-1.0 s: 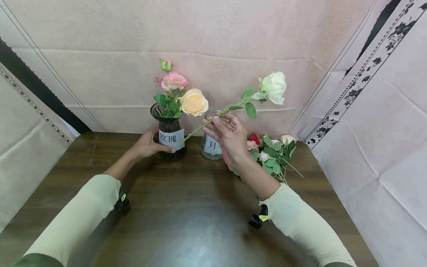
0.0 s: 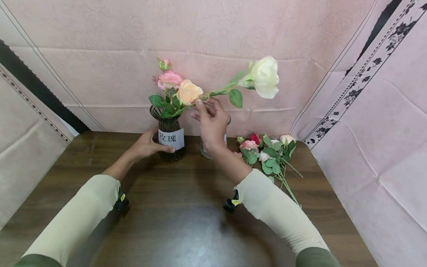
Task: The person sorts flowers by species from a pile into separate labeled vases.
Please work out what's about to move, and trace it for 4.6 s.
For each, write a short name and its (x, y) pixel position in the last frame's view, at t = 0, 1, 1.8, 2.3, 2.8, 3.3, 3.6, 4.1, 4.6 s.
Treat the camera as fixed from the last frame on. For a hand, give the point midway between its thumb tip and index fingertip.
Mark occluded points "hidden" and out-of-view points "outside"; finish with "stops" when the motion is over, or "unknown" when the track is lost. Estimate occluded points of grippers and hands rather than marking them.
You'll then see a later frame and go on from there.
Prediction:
large white rose: (235, 85) (194, 107) (158, 90) stops
red rose: (258, 142) (258, 142) (258, 142) (258, 142) (258, 142) (258, 142) (258, 142) (259, 142) (267, 141)
right hand: (197, 99) (177, 120) (165, 109) (178, 135) (203, 161) (253, 151) (280, 145) (281, 156) (281, 157)

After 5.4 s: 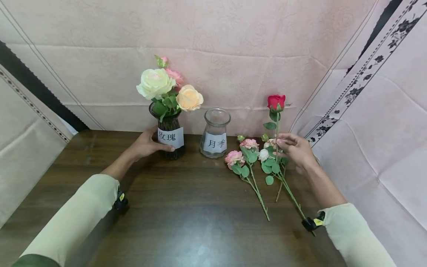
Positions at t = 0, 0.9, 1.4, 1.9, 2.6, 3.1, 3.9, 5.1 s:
red rose: (277, 122) (249, 93) (220, 92) (217, 79) (211, 82) (208, 79) (188, 91) (187, 97)
right hand: (273, 139) (236, 116) (206, 116) (198, 101) (191, 99) (186, 99) (172, 110) (173, 111)

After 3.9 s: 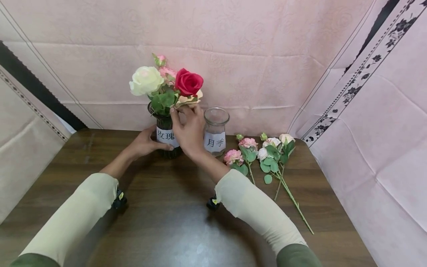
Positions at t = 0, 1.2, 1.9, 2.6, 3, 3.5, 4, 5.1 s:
red rose: (187, 90) (185, 96) (178, 97) stops
cream rose with dark leaves: (288, 149) (288, 149) (288, 149) (288, 149) (288, 149) (288, 149) (288, 149) (285, 158)
right hand: (171, 109) (171, 109) (180, 128) (220, 139) (246, 140) (272, 146) (289, 158) (284, 173)

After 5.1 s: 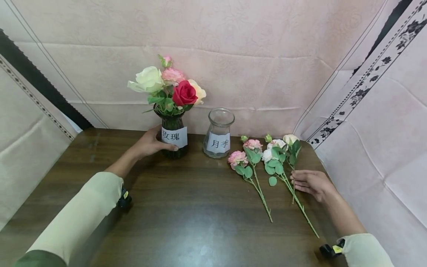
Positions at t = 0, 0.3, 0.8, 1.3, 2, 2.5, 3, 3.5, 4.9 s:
cream rose with dark leaves: (293, 161) (298, 158) (298, 150) (289, 139) (284, 115) (272, 105) (261, 96) (249, 88) (199, 87)
right hand: (289, 175) (292, 173) (288, 164) (278, 152) (263, 129) (249, 117) (234, 107) (219, 97) (180, 107)

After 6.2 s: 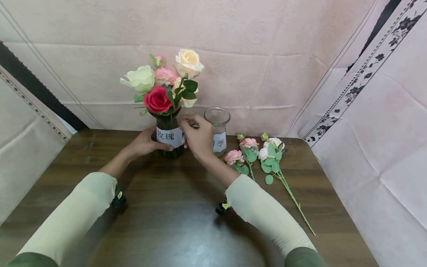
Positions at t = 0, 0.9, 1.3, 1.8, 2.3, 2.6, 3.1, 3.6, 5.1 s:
pink flower sprig with two blooms: (247, 165) (247, 165) (247, 165) (247, 165) (247, 165) (247, 165) (247, 166) (246, 164) (275, 123)
clear glass labeled vase: (218, 133) (218, 133) (218, 133) (218, 133) (218, 133) (215, 133) (216, 133) (215, 133) (225, 140)
left hand: (170, 137) (159, 133) (159, 138) (189, 152) (203, 143) (209, 141) (211, 139) (208, 140) (220, 147)
right hand: (179, 117) (230, 134) (232, 143) (249, 158) (257, 177) (256, 185) (251, 191) (252, 184) (261, 144)

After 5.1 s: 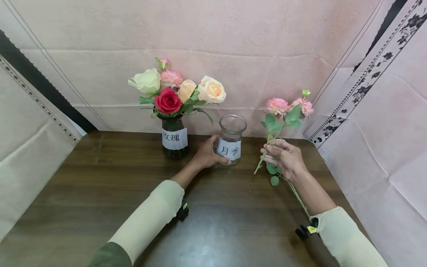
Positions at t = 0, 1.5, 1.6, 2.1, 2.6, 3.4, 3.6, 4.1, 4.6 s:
pink flower sprig with two blooms: (280, 124) (282, 97) (280, 99) (268, 106) (247, 121) stops
right hand: (265, 145) (259, 108) (259, 109) (249, 117) (245, 134) (271, 140) (277, 144) (289, 165) (289, 184)

